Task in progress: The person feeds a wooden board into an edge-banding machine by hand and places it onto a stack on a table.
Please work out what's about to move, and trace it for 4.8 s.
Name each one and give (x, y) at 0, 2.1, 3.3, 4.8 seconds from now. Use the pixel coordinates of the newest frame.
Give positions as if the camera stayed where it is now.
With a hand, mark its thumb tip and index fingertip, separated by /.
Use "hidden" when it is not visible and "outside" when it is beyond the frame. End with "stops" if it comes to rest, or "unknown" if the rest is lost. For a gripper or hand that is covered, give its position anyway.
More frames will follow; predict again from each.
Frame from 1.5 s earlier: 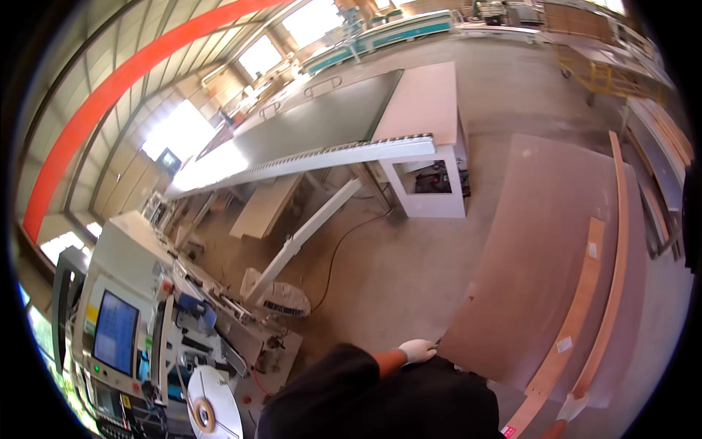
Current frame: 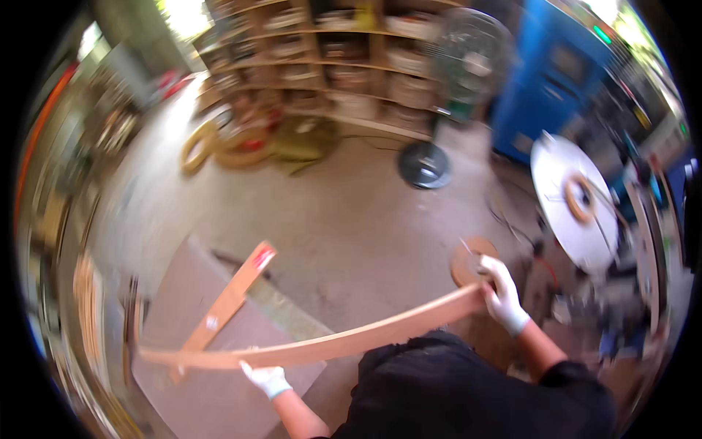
long narrow wooden board: (324, 347) (498, 322) (527, 328) (557, 334)
left hand: (238, 359)/(246, 346) (364, 274)/(376, 276) (468, 313)/(471, 319) (436, 324)/(442, 292)
right hand: (484, 283)/(483, 263) (539, 335)/(534, 337) (547, 339)/(557, 344) (559, 339)/(566, 339)

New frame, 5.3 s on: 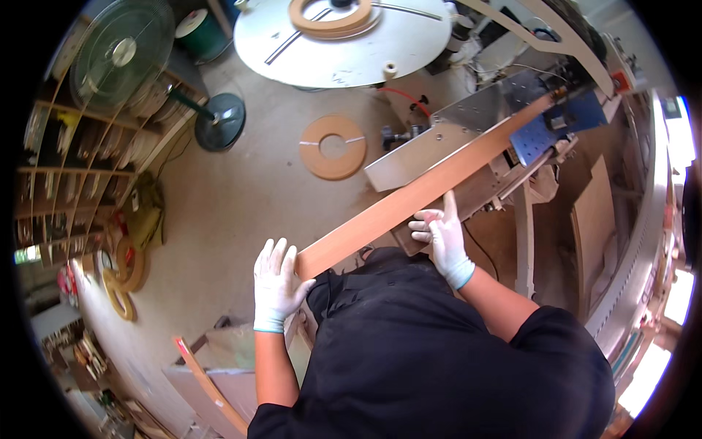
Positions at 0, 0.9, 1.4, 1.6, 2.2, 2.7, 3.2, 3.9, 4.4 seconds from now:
long narrow wooden board: (461, 165) (486, 146) (496, 140) (505, 132) hidden hidden hidden hidden hidden
metal cart with brownish sheet top: (225, 384) (225, 384) (225, 384) (225, 384) (225, 384) (225, 384) (226, 433) (241, 435) (268, 436)
left hand: (311, 277)/(294, 246) (403, 213)/(416, 176) (395, 200)/(409, 166) (398, 198)/(411, 162) (258, 341)/(257, 347) (300, 353)/(300, 365) (253, 347)/(259, 368) (228, 346)/(231, 364) (225, 363)/(229, 379)
right hand: (429, 214)/(436, 193) (428, 222)/(439, 192) (463, 197)/(474, 170) (465, 180)/(477, 158) (337, 232)/(333, 234) (210, 262)/(215, 259) (198, 310)/(191, 314) (188, 332)/(189, 329) (194, 352)/(195, 342)

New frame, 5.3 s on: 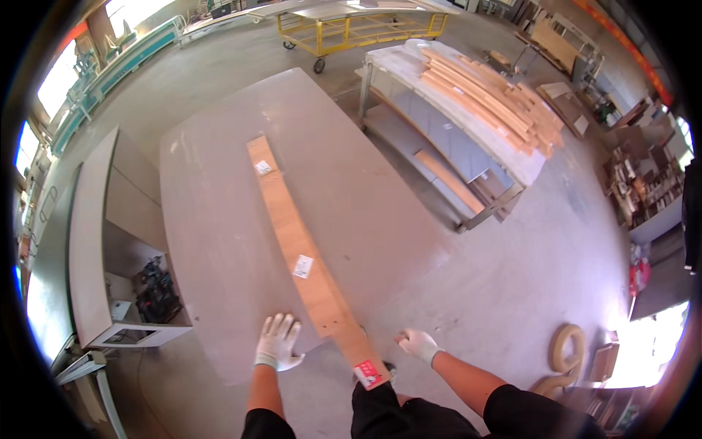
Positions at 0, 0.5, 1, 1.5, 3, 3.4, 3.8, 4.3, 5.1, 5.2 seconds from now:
metal cart with brownish sheet top: (291, 219) (276, 184) (266, 155) (250, 147) stops
white-topped cart loaded with boards: (461, 121) (461, 121) (461, 121) (461, 121) (467, 128) (470, 129) (461, 133) stops
left hand: (300, 352)/(296, 322) (287, 289)/(270, 259) (288, 250)/(269, 237) (445, 200)/(435, 197) (487, 195)/(481, 201) (491, 195)/(488, 200) (493, 183)/(482, 194) (484, 179)/(473, 196) (490, 184)/(479, 193) (492, 185)/(481, 193)
right hand: (399, 336)/(404, 332) (475, 331)/(474, 332) (476, 315)/(472, 316) (508, 255)/(505, 257) (517, 181)/(516, 182) (524, 179)/(520, 182) (535, 171)/(521, 171) (522, 166)/(509, 164) (527, 169)/(515, 167) (529, 171)/(516, 169)

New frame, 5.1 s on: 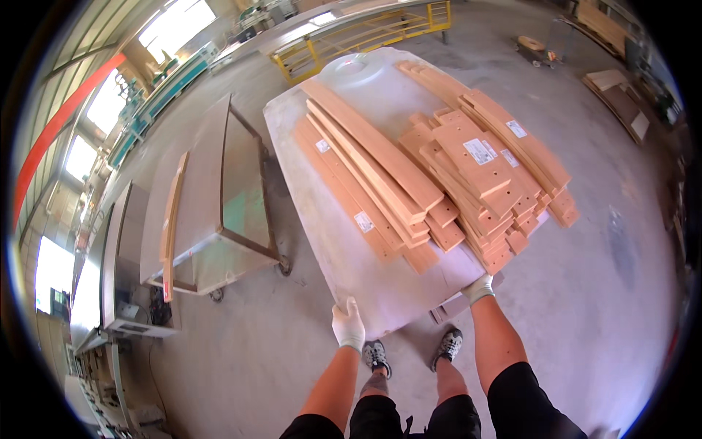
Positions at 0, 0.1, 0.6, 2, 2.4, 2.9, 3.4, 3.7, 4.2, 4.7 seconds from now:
white-topped cart loaded with boards: (400, 181) (406, 181) (412, 189) (415, 166) (416, 139) (416, 139) (416, 139) (416, 139) (412, 137) (414, 146)
left hand: (350, 297)/(341, 301) (355, 297)/(344, 302) (358, 296)/(341, 297) (255, 205)/(254, 213) (247, 178)/(248, 184) (262, 117)/(263, 124) (295, 75)/(296, 79) (343, 41)/(344, 46) (442, 44)/(452, 48) (441, 63)/(454, 65)
right hand: (490, 254)/(468, 247) (494, 257)/(472, 249) (497, 270)/(483, 262) (404, 364)/(398, 369) (333, 319)/(340, 335) (344, 111)/(354, 108) (361, 92)/(374, 91) (376, 101)/(375, 109) (351, 96)/(352, 100) (346, 85)/(344, 88)

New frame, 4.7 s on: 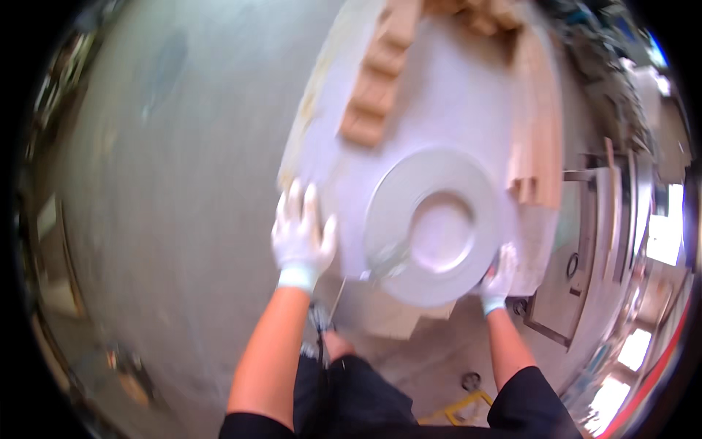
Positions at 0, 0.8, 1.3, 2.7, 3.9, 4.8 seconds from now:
white-topped cart loaded with boards: (439, 121) (445, 115) (455, 134) (482, 149) (508, 70) (518, 39)
left hand: (333, 224)/(315, 193) (313, 208)/(300, 182) (316, 225)/(307, 204) (375, 128)/(375, 102) (422, 42)/(421, 30) (450, 10)/(446, 3)
right hand: (494, 268)/(507, 249) (460, 261)/(477, 246) (458, 276)/(473, 263) (480, 267)/(498, 256) (502, 178)/(516, 169) (524, 121)/(534, 113)

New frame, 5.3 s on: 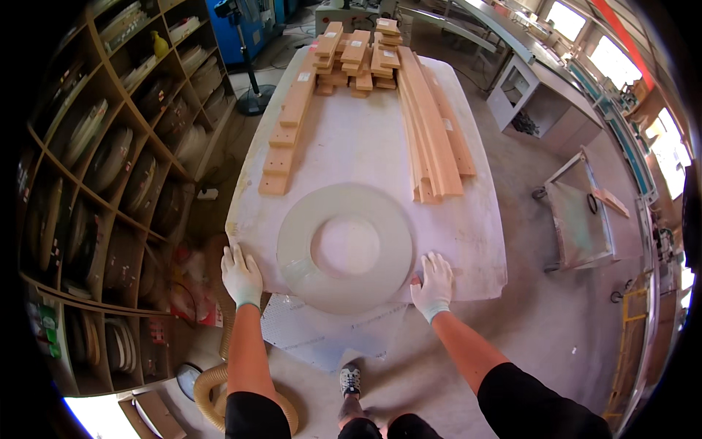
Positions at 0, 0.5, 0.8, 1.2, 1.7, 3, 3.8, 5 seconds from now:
white-topped cart loaded with boards: (356, 159) (357, 150) (347, 158) (355, 153) (348, 124) stops
short wooden board with white label: (452, 121) (452, 121) (452, 121) (452, 121) (452, 121) (414, 65) (417, 53) outside
left hand: (245, 256)/(234, 245) (402, 260)/(394, 240) (396, 256)/(390, 235) (394, 247)/(387, 224) (373, 217)/(359, 198) (403, 91)/(383, 91) (418, 78)/(400, 74) (401, 3)/(393, 12)
right hand: (415, 276)/(425, 255) (387, 254)/(389, 240) (440, 242)/(435, 225) (449, 225)/(448, 201) (437, 209)/(428, 190) (503, 107)/(498, 106) (454, 57)/(452, 59) outside

